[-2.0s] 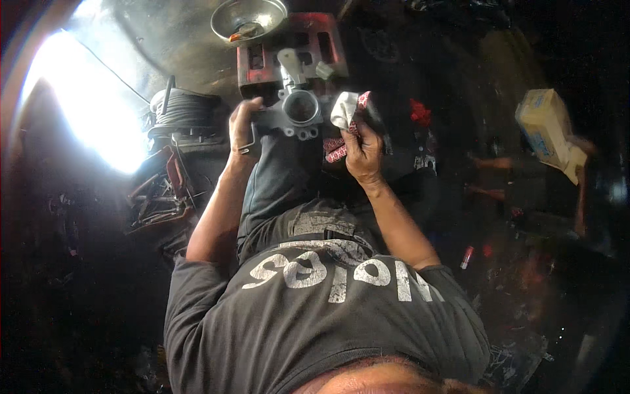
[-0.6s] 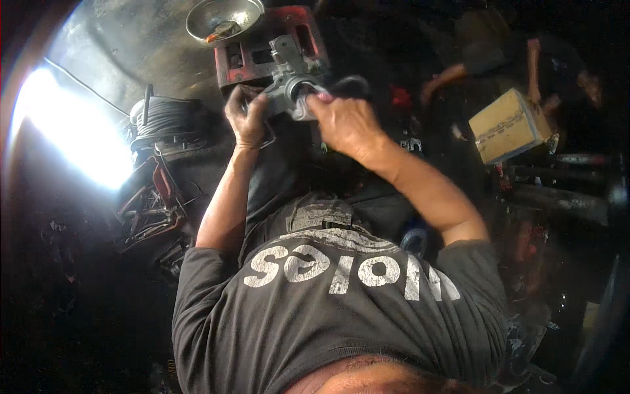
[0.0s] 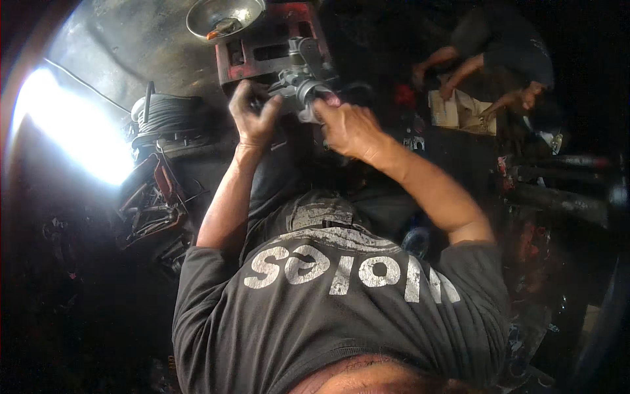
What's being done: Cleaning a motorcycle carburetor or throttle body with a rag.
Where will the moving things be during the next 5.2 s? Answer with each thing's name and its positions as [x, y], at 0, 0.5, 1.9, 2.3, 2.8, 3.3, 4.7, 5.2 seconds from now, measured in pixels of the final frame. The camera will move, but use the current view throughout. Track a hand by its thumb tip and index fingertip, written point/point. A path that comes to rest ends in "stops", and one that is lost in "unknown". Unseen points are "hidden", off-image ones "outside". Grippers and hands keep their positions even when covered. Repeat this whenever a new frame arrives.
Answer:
silver metal throttle body with hose: [306, 89] [286, 78] [378, 50] [386, 49] [375, 52] [370, 55] [344, 56] [348, 63]
white and red patterned rag: [323, 100] [402, 87] [366, 85] [366, 85] [377, 87] [380, 91] [382, 111] [371, 120]
left hand: [279, 95]/[264, 96] [241, 85]/[250, 90] [308, 36]/[332, 57] [320, 53]/[323, 43] [316, 27]/[341, 52] [318, 53]/[326, 75] [288, 47]/[303, 50] [287, 53]/[303, 56]
right hand: [330, 124]/[321, 111] [420, 86]/[408, 76] [420, 43]/[389, 36] [414, 48]/[386, 38] [417, 43]/[406, 39] [411, 38]/[418, 40] [410, 87]/[372, 106] [375, 90]/[375, 118]

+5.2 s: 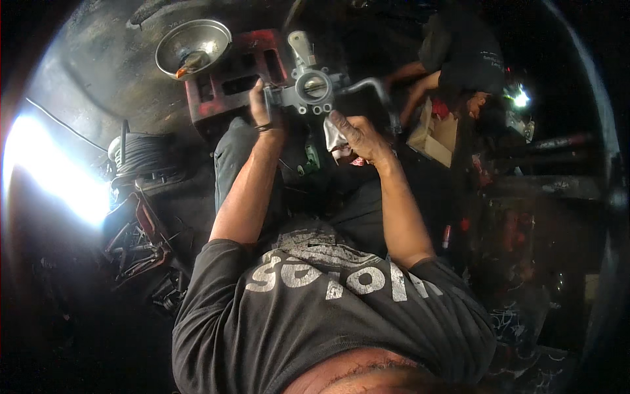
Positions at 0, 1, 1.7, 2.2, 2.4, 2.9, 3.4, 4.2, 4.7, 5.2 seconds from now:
silver metal throttle body with hose: [312, 87] [346, 91] [351, 86] [352, 82] [350, 82] [337, 100] [338, 79] [327, 77] [328, 85] [334, 87]
white and red patterned rag: [339, 141] [346, 135] [354, 135] [341, 131] [341, 125] [346, 134] [343, 100] [359, 110] [340, 144] [344, 143]
left hand: [253, 83]/[268, 85] [288, 89]/[302, 96] [281, 85]/[309, 92] [287, 69]/[303, 85] [273, 74]/[301, 96] [299, 88]/[315, 98] [306, 95]/[292, 81] [295, 90]/[288, 87] [291, 93]/[308, 96] [299, 101]/[317, 106]
right hand: [339, 111]/[343, 138] [382, 84]/[374, 78] [381, 79]/[372, 85] [387, 79]/[369, 76] [390, 82]/[362, 75] [362, 107]/[360, 117] [343, 110]/[342, 101] [361, 106]/[358, 100] [340, 125]/[330, 117] [343, 124]/[340, 125]

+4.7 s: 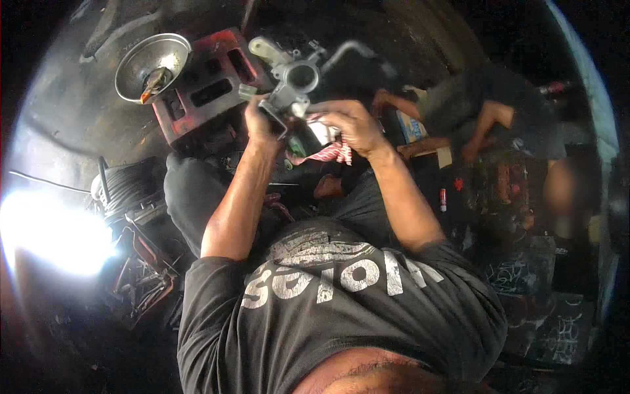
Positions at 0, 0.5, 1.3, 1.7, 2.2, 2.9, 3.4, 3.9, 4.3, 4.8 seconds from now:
silver metal throttle body with hose: [300, 77] [307, 78] [309, 82] [325, 80] [333, 79] [339, 83] [335, 79] [318, 84] [306, 80] [306, 78]
white and red patterned rag: [324, 138] [328, 136] [348, 119] hidden hidden hidden hidden [356, 110] [359, 135] [355, 129]
left hand: [263, 92]/[281, 92] [272, 100]/[292, 101] [278, 98]/[294, 102] [268, 90]/[304, 95] [239, 84]/[277, 83] [259, 79]/[288, 96] [263, 75]/[306, 85] [276, 90]/[293, 95] [267, 88]/[282, 87] [268, 88]/[279, 91]
right hand: [320, 118]/[308, 112] [323, 117]/[320, 117] [339, 79]/[347, 77] [361, 52]/[344, 48] [378, 56]/[350, 52] [385, 58]/[355, 50] [381, 56]/[351, 52] [368, 82]/[362, 101] [375, 101]/[371, 120] [365, 89]/[367, 117]

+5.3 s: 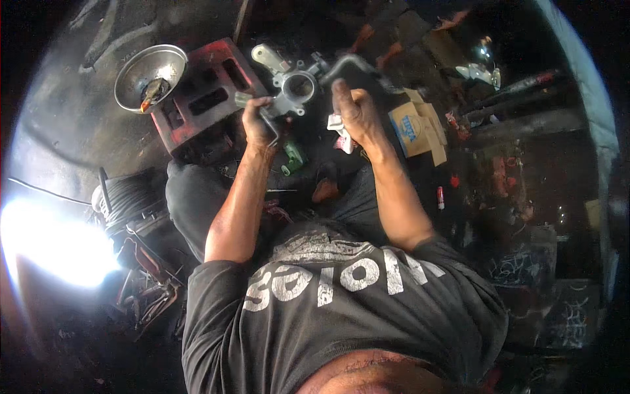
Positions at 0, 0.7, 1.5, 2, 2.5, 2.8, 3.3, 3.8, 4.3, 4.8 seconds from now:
silver metal throttle body with hose: [297, 87] [303, 93] [305, 94] [340, 96] [374, 115] [339, 103] [352, 100] [340, 94] [332, 89] [339, 88]
white and red patterned rag: [340, 132] [342, 136] [351, 144] [355, 148] [392, 166] [391, 140] [389, 137] [363, 120] [346, 127] [347, 121]
left hand: [261, 98]/[273, 98] [269, 101]/[266, 85] [268, 97]/[287, 101] [280, 100]/[297, 92] [337, 99]/[337, 104] [316, 90]/[335, 93] [324, 93]/[342, 102] [317, 95]/[340, 100] [306, 90]/[326, 90] [314, 81]/[330, 86]
right hand: [340, 86]/[352, 117] [340, 88]/[350, 120] [324, 89]/[328, 87] [367, 92]/[349, 96] [407, 111]/[395, 118] [406, 122]/[398, 115] [399, 124]/[403, 117] [371, 119]/[373, 112] [358, 111]/[351, 108] [353, 117]/[349, 109]

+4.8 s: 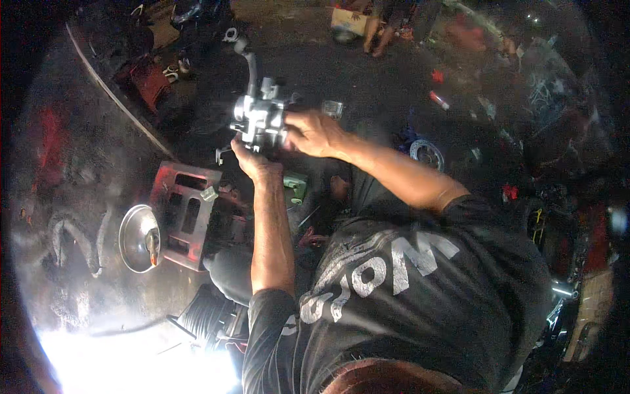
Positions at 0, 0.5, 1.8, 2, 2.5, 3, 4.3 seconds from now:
silver metal throttle body with hose: [260, 116] [255, 123] [234, 138] [255, 127] [283, 185] [275, 163] [245, 133]
white and red patterned rag: [289, 136] [293, 159] [266, 183] [317, 147] [387, 157] [389, 167] [284, 194]
left hand: [237, 133]/[253, 122] [234, 142]/[245, 130] [227, 158]/[250, 144] [237, 151]/[257, 143] [256, 196]/[276, 188] [248, 171]/[269, 164] [239, 148]/[255, 143]
right hand: [289, 129]/[281, 125] [289, 136]/[281, 140] [278, 179]/[274, 168] [327, 154]/[322, 140] [392, 163]/[392, 159] [390, 177]/[395, 172] [250, 169]/[290, 174]

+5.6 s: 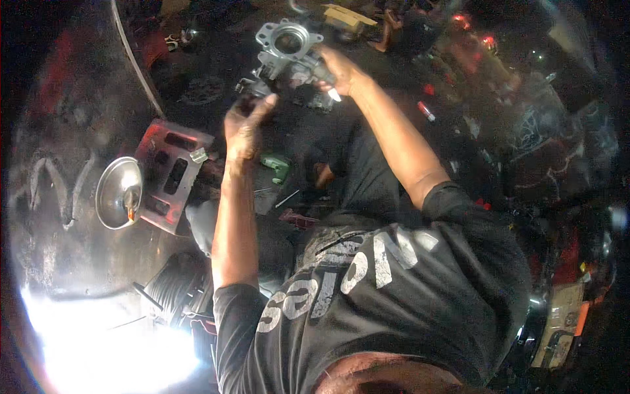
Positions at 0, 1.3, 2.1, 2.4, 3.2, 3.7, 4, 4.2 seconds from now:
silver metal throttle body with hose: [289, 45] [296, 53] [300, 65] [288, 97] [276, 116] [288, 113] [287, 113] [297, 109]
white and red patterned rag: [332, 93] [338, 94] [335, 102] [329, 120] [318, 160] [340, 116] hidden hidden
left hand: [274, 97]/[266, 94] [272, 103]/[266, 100] [258, 114]/[243, 110] [238, 105]/[277, 104] [247, 127]/[264, 125] [246, 123]/[248, 127] [269, 130]/[260, 135] [295, 143]/[263, 120]
right hand: [311, 43]/[299, 65] [316, 51]/[304, 63] [318, 60]/[305, 72] [308, 90]/[298, 101] [298, 126]/[316, 146] [338, 75]/[327, 96] [305, 77]/[295, 89] [315, 73]/[301, 81]

